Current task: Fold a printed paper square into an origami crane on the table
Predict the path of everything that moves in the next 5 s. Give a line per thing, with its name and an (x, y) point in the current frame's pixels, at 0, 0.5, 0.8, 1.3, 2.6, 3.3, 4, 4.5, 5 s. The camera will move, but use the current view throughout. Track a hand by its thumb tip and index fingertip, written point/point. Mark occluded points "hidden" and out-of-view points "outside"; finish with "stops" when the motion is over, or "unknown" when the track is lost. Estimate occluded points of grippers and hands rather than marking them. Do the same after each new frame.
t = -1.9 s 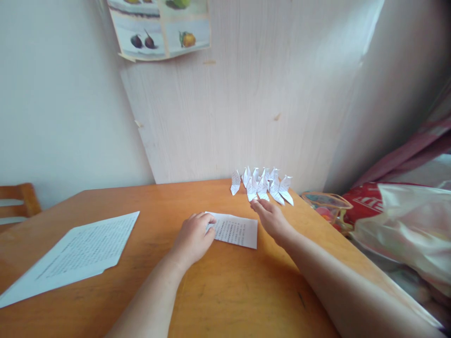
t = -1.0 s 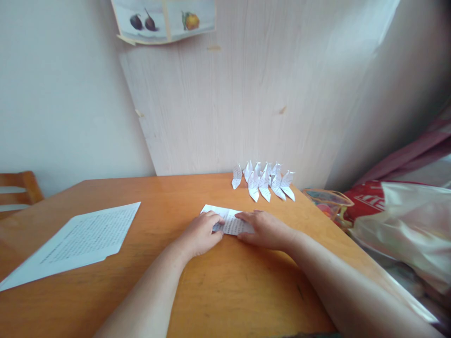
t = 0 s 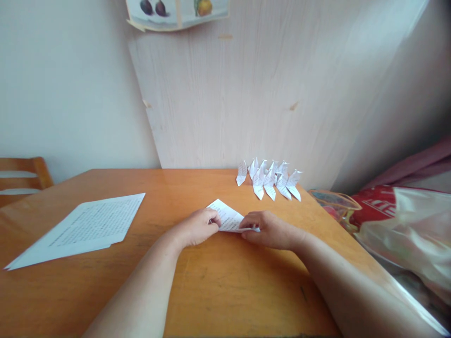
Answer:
left hand: (216, 228)/(220, 229) (217, 232)/(221, 230) (216, 233)/(221, 230) (214, 230)/(221, 230) (225, 231)/(219, 228) (224, 230)/(219, 228) (223, 230)/(219, 228) (222, 228)/(219, 228) (211, 230)/(218, 227)
right hand: (247, 235)/(241, 235) (243, 229)/(249, 233) (242, 227)/(253, 232) (251, 241)/(249, 236) (246, 222)/(248, 222) (246, 225)/(246, 230) (235, 247)/(236, 224) (231, 253)/(235, 224) (235, 255)/(236, 225)

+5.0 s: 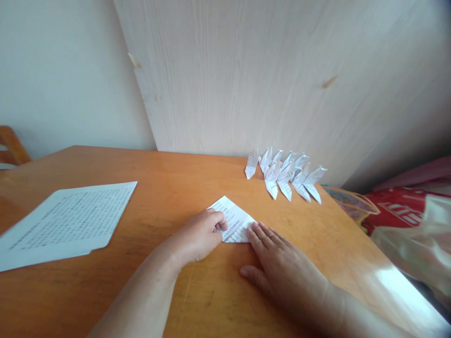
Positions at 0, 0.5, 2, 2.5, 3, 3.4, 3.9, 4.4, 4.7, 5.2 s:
left hand: (217, 234)/(225, 231) (230, 236)/(226, 231) (229, 235)/(244, 227) (231, 235)/(242, 226) (235, 235)/(242, 227) (232, 234)/(242, 227) (232, 235)/(243, 228) (234, 235)/(240, 228) (233, 235)/(242, 223) (219, 234)/(234, 217)
right hand: (246, 269)/(247, 231) (245, 269)/(247, 230) (244, 276)/(248, 229) (246, 294)/(250, 231) (250, 305)/(248, 236) (273, 304)/(270, 239) (294, 266)/(288, 241) (241, 232)/(246, 240) (244, 238)/(247, 243) (237, 243)/(244, 244)

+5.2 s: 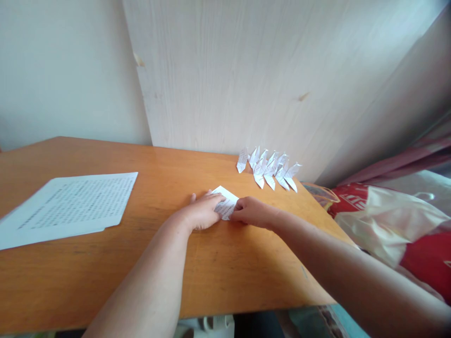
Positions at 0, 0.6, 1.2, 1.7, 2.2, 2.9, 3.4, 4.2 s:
left hand: (218, 215)/(229, 202) (227, 216)/(228, 207) (231, 216)/(228, 202) (231, 218)/(228, 202) (229, 218)/(228, 201) stops
right hand: (232, 220)/(238, 220) (232, 221)/(238, 222) (235, 221)/(239, 221) (236, 221)/(240, 218) (244, 220)/(248, 217) (262, 222)/(266, 219) (267, 221)/(270, 220) (272, 221)/(277, 221)

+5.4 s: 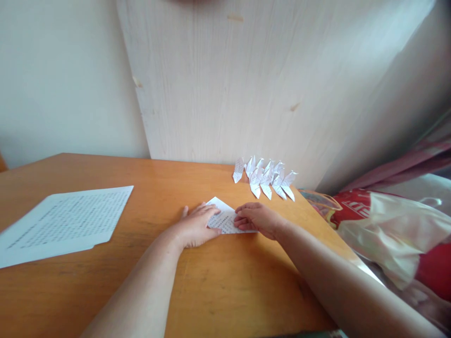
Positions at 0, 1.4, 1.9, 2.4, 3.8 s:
printed paper being folded: (225, 218) (232, 215) (240, 213) (221, 191) (224, 225)
left hand: (221, 231)/(221, 211) (212, 224)/(221, 201) (222, 212)/(228, 208) (210, 191)/(206, 190) (208, 232)/(211, 226)
right hand: (238, 215)/(237, 214) (244, 212)/(247, 212) (247, 203)/(251, 205) (252, 197)/(249, 196) (244, 244)/(236, 243)

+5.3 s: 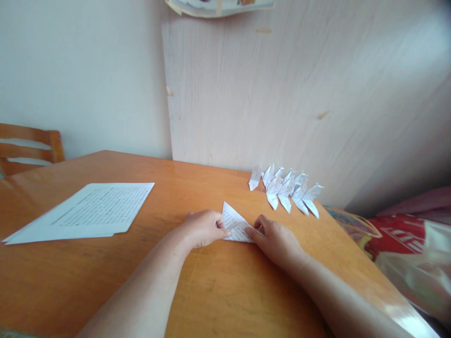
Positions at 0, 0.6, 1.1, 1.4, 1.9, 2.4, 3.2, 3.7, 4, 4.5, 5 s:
left hand: (232, 234)/(223, 235) (230, 234)/(222, 235) (228, 233)/(226, 228) (227, 232)/(241, 223) (226, 232)/(243, 228) (227, 233)/(243, 228) (227, 231)/(240, 227) (227, 232)/(241, 226) (226, 232)/(241, 227) (233, 232)/(239, 230) (222, 230)/(235, 221)
right hand: (250, 229)/(256, 232) (249, 229)/(257, 232) (249, 228)/(257, 231) (249, 228)/(257, 231) (248, 228)/(257, 230) (259, 223)/(258, 224) (227, 280)/(239, 237) (247, 278)/(256, 244) (259, 277)/(264, 249) (243, 221)/(242, 229) (239, 235)/(238, 238)

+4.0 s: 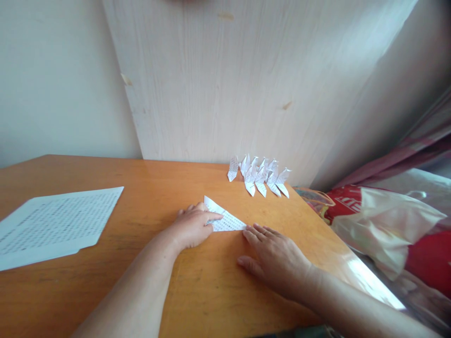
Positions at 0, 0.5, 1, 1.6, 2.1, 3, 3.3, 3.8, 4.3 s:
printed paper being folded: (222, 218) (217, 217) (215, 218) (213, 216) (213, 216) (211, 217) (212, 218) (215, 219) (219, 218)
left hand: (209, 225)/(223, 218) (215, 224)/(222, 221) (205, 224)/(217, 213) (206, 230)/(216, 218) (207, 231)/(215, 217) (205, 231)/(215, 218) (206, 232)/(215, 218) (207, 235)/(216, 225) (204, 233)/(217, 227)
right hand: (242, 258)/(245, 234) (223, 212)/(223, 219) (221, 226)/(221, 228) (209, 230)/(218, 228) (208, 232)/(218, 230) (209, 234)/(215, 230) (214, 233)/(219, 231) (215, 233)/(219, 229) (227, 232)/(232, 229)

